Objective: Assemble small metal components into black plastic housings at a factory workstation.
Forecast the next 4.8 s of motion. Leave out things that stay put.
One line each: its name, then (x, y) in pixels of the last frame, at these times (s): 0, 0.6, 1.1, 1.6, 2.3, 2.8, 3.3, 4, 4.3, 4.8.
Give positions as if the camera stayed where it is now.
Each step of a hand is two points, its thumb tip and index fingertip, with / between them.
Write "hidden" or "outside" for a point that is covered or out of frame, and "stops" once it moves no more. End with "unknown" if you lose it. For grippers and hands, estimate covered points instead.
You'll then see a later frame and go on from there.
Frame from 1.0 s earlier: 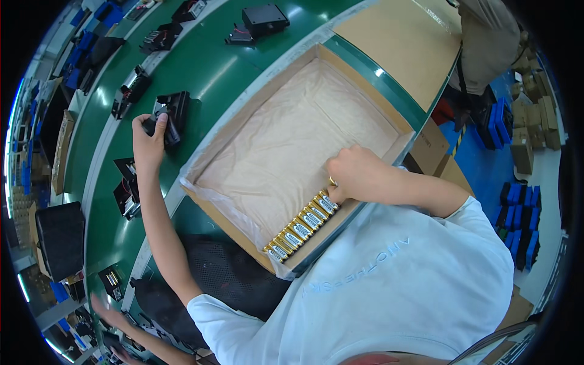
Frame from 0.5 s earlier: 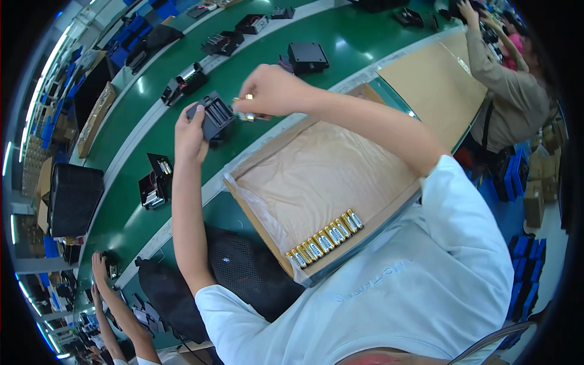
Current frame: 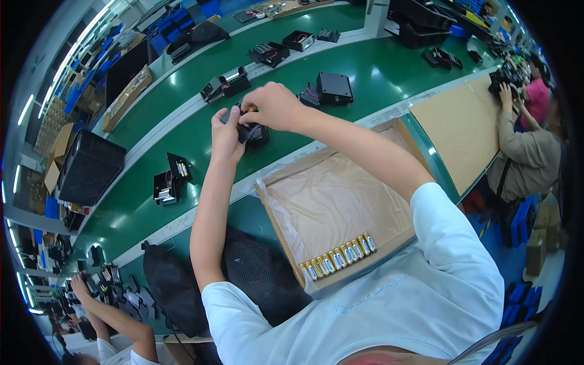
black plastic housing with battery holder: (248, 130) (240, 129) (235, 125) (233, 138) (159, 198) stops
black plastic housing with battery holder: (330, 89) (330, 89) (330, 89) (288, 109) (279, 138) (275, 138) (249, 132) (260, 133) (262, 151) (250, 139)
bunch of gold AA batteries: (251, 111) (241, 120) (238, 120) (207, 146) (155, 199) stops
bunch of gold AA batteries: (367, 243) (367, 243) (367, 243) (367, 243) (367, 243) (367, 237) (349, 193) (256, 110) (255, 135) (247, 130)
left hand: (233, 109)/(230, 107) (245, 112)/(226, 105) (246, 122)/(221, 102) (214, 124)/(203, 102) (266, 117)/(259, 107) (268, 123)/(267, 117) (240, 110)/(239, 106) (226, 112)/(234, 110) (226, 136)/(231, 133) (227, 124)/(225, 124)
right hand: (247, 121)/(252, 117) (233, 101)/(234, 94) (238, 108)/(237, 102) (270, 126)/(268, 112) (363, 224)/(367, 210) (367, 240)/(370, 229) (341, 189)/(339, 187) (248, 115)/(245, 111) (246, 134)/(242, 129) (246, 124)/(241, 118)

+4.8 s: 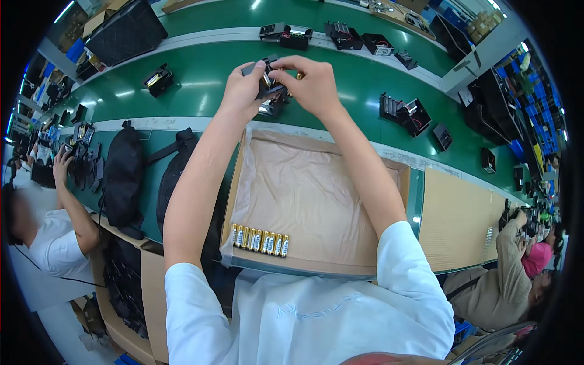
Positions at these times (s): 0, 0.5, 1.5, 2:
black plastic housing with battery holder: (268, 89) (270, 89) (246, 96) (246, 96)
black plastic housing with battery holder: (406, 113) (406, 113) (361, 96) (276, 109)
bunch of gold AA batteries: (272, 80) (272, 80) (228, 86) (207, 90)
left hand: (261, 65)/(260, 65) (268, 72)/(259, 63) (233, 67)/(219, 49) (268, 72)/(268, 67)
right hand: (275, 75)/(275, 68) (276, 63)/(272, 53) (345, 109)/(338, 83) (284, 93)/(282, 69)

